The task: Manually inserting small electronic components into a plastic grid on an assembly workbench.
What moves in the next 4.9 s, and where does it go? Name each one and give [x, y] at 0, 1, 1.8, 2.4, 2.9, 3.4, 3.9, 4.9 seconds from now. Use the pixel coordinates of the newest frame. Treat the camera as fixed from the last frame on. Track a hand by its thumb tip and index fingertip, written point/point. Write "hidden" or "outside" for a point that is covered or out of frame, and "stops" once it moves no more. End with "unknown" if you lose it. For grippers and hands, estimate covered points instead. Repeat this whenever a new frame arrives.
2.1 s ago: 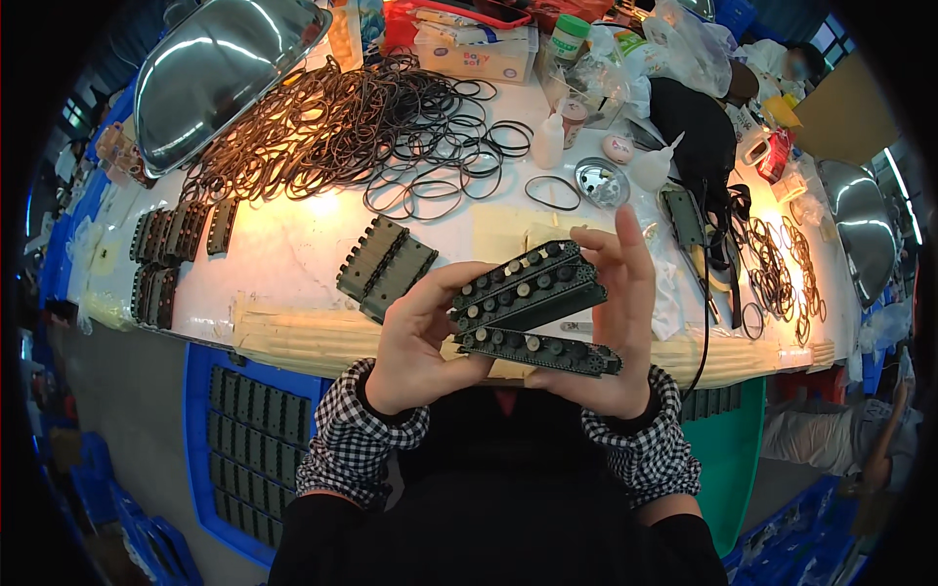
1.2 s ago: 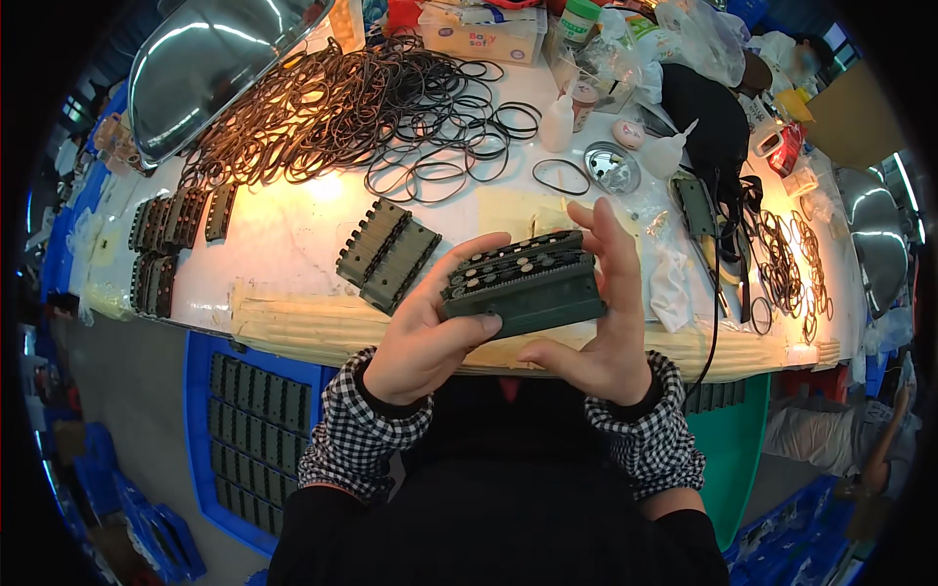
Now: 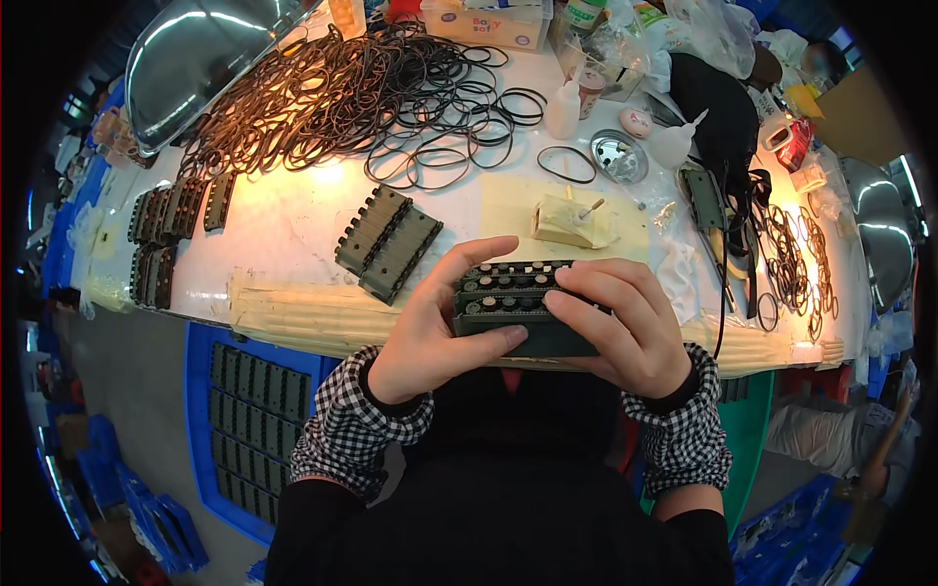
stack of green toy tank chassis: [528, 308] [524, 292] [506, 268] [508, 274] [509, 275] [487, 264] [485, 256] [499, 272]
left hand: [521, 338]/[515, 244] [508, 330]/[509, 241] [500, 308]/[486, 230] [502, 319]/[486, 238] [500, 319]/[481, 233] [484, 303]/[459, 223] [477, 293]/[459, 217] [492, 306]/[479, 234]
right hand: [570, 344]/[554, 294] [556, 317]/[568, 227] [574, 288]/[590, 260] [578, 299]/[593, 273] [584, 294]/[592, 271] [596, 271]/[617, 222] [601, 213]/[608, 202] [611, 208]/[616, 197]

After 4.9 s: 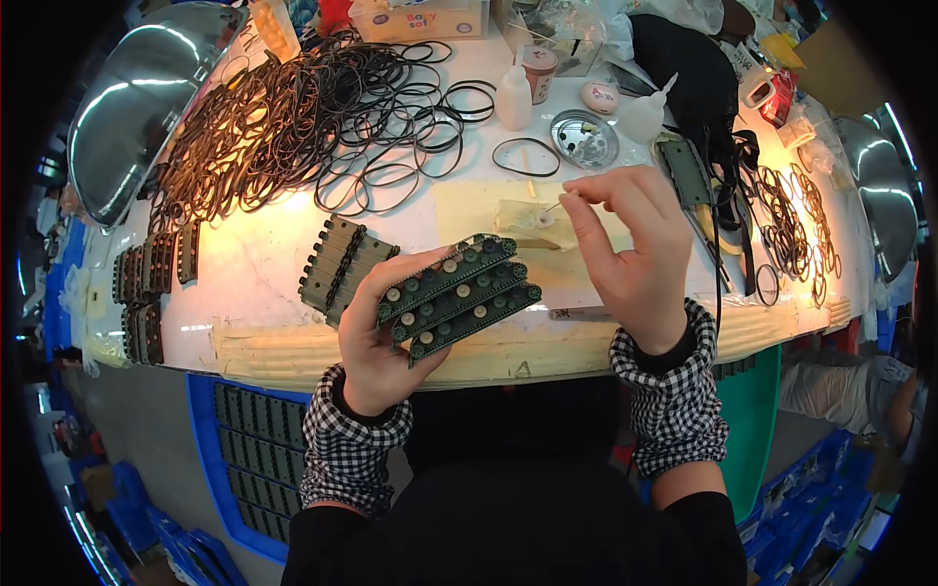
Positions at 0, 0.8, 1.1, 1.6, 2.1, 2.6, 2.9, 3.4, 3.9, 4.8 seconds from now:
thin needle glue applicator: [560, 204] [561, 232] [562, 238] [560, 250] [555, 249] [556, 207] [576, 247] [563, 254] [573, 205] [569, 200]
right hand: [574, 206]/[578, 193] [593, 215]/[573, 216] [591, 218]/[575, 223] [581, 229]/[564, 232] [577, 226]/[564, 229] [578, 201]/[582, 197] [594, 226]/[586, 226] [588, 234]/[573, 235] [590, 208]/[593, 205] [582, 199]/[583, 199]

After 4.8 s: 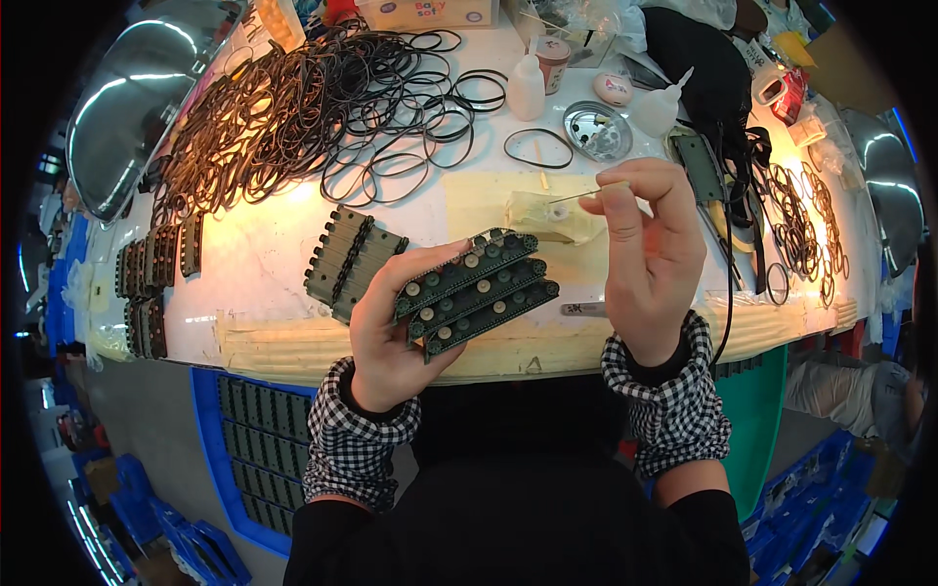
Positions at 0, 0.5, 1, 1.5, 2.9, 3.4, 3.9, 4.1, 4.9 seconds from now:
thin needle glue applicator: [585, 193] [570, 240] [561, 242] [589, 215] [566, 239] [517, 236] [568, 204] [585, 219] [561, 237]
right hand: [598, 193]/[599, 193] [590, 234]/[585, 224] [582, 235]/[575, 226] [603, 217]/[609, 217] [577, 232]/[584, 222] [537, 231]/[532, 226] [589, 199]/[593, 199] [599, 220]/[610, 215] [571, 236]/[576, 230]

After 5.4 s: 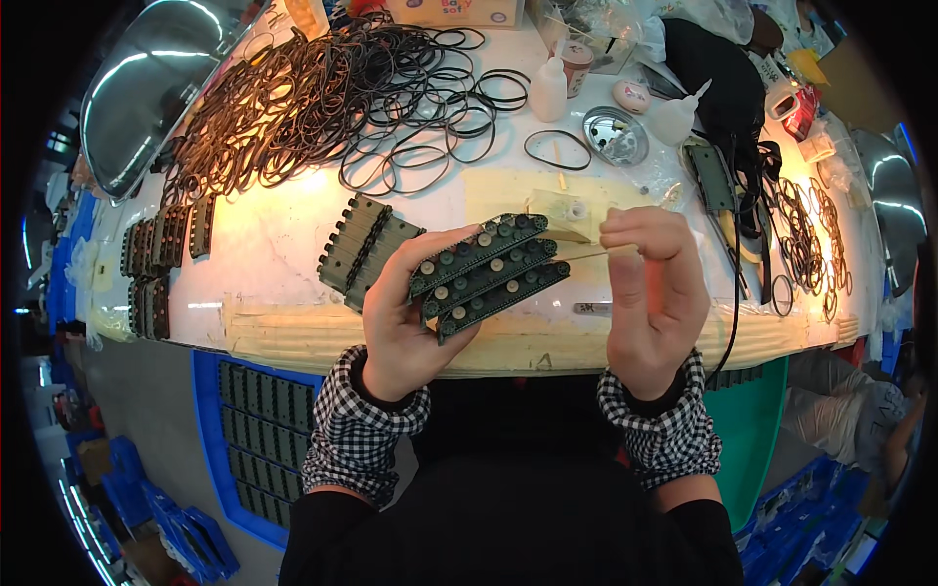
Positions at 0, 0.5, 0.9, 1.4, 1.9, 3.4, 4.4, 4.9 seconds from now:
thin needle glue applicator: [594, 255] [552, 268] [599, 209] [517, 243] [530, 234] [609, 214] [530, 274] [516, 274]
right hand: [604, 247]/[611, 240] [567, 265]/[570, 256] [621, 209]/[629, 208] [534, 246]/[537, 236] [550, 227]/[554, 225] [623, 216]/[626, 212] [542, 269]/[548, 262] [526, 270]/[534, 262]

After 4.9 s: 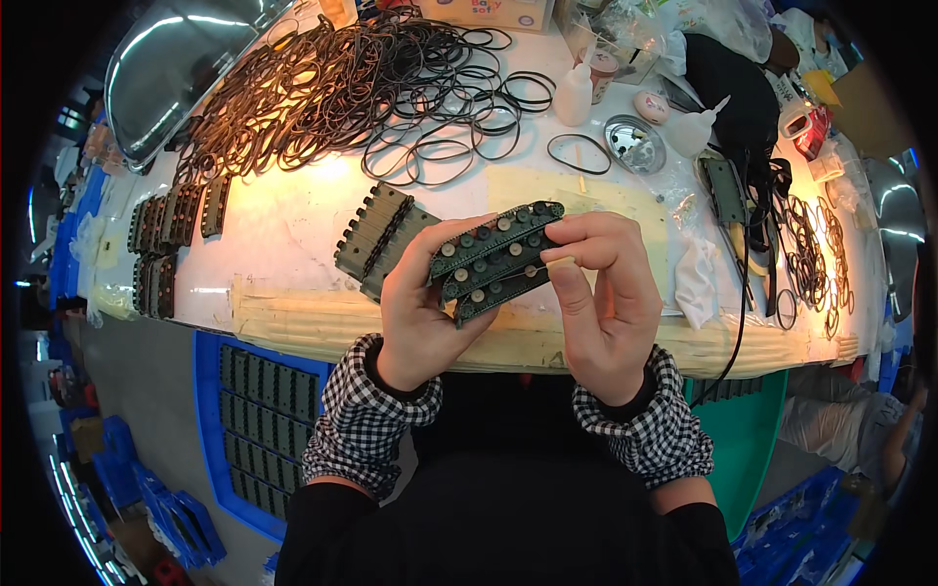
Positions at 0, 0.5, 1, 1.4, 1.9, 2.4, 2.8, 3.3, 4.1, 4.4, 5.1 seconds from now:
stack of green toy tank chassis: [504, 258] [498, 253] [487, 234] [488, 233] [489, 237] [489, 239] [493, 238] [508, 254] [514, 259] [510, 258] [521, 271]
thin needle glue applicator: [538, 268] [599, 261] [605, 213] [630, 211] [511, 262] [501, 260] [624, 205] [595, 239] [589, 218] [623, 204] [635, 197]
left hand: [503, 297]/[483, 219] [495, 296]/[471, 222] [488, 276]/[461, 210] [491, 275]/[461, 210] [495, 286]/[461, 210] [496, 290]/[461, 211] [494, 286]/[460, 211] [502, 300]/[479, 221] [511, 302]/[488, 222] [503, 303]/[481, 222] [515, 311]/[503, 231]
right hand: [548, 265]/[556, 258] [613, 260]/[615, 250] [616, 215]/[625, 211] [643, 221]/[648, 215] [522, 263]/[530, 251] [514, 262]/[522, 250] [640, 210]/[642, 206] [603, 236]/[610, 227] [601, 219]/[602, 209] [646, 204]/[651, 201] [641, 207]/[649, 203]

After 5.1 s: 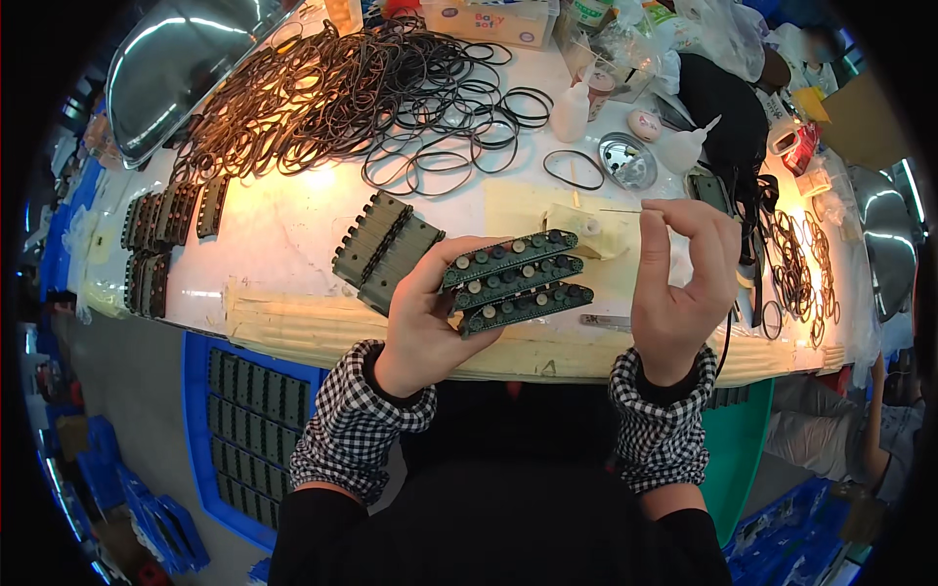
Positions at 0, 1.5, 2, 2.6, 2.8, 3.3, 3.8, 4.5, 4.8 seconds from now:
stack of green toy tank chassis: [516, 281] [518, 292] [523, 299] [530, 307] [548, 312] [603, 336] [607, 350] [603, 338] [596, 344]
thin needle glue applicator: [627, 211] [513, 249] [615, 211] [594, 226] stops
crumpled white tissue: [682, 293] [682, 293] [682, 293] [682, 293] [682, 293] [690, 303] [638, 360] [713, 297] [713, 297]
left hand: [509, 320]/[500, 242] [516, 328]/[509, 254] [518, 336]/[515, 260] [511, 338]/[534, 296] [522, 338]/[553, 305] [567, 356]/[609, 333] [578, 370]/[618, 334] [583, 378]/[590, 301] [582, 387]/[589, 309]
right hand: [632, 221]/[640, 217] [534, 240]/[533, 234] [634, 211]/[641, 209] [650, 254]/[657, 231] [693, 303]/[699, 284] [689, 294]/[691, 277] [629, 380]/[630, 360] [631, 392]/[647, 351] [632, 374]/[623, 350]

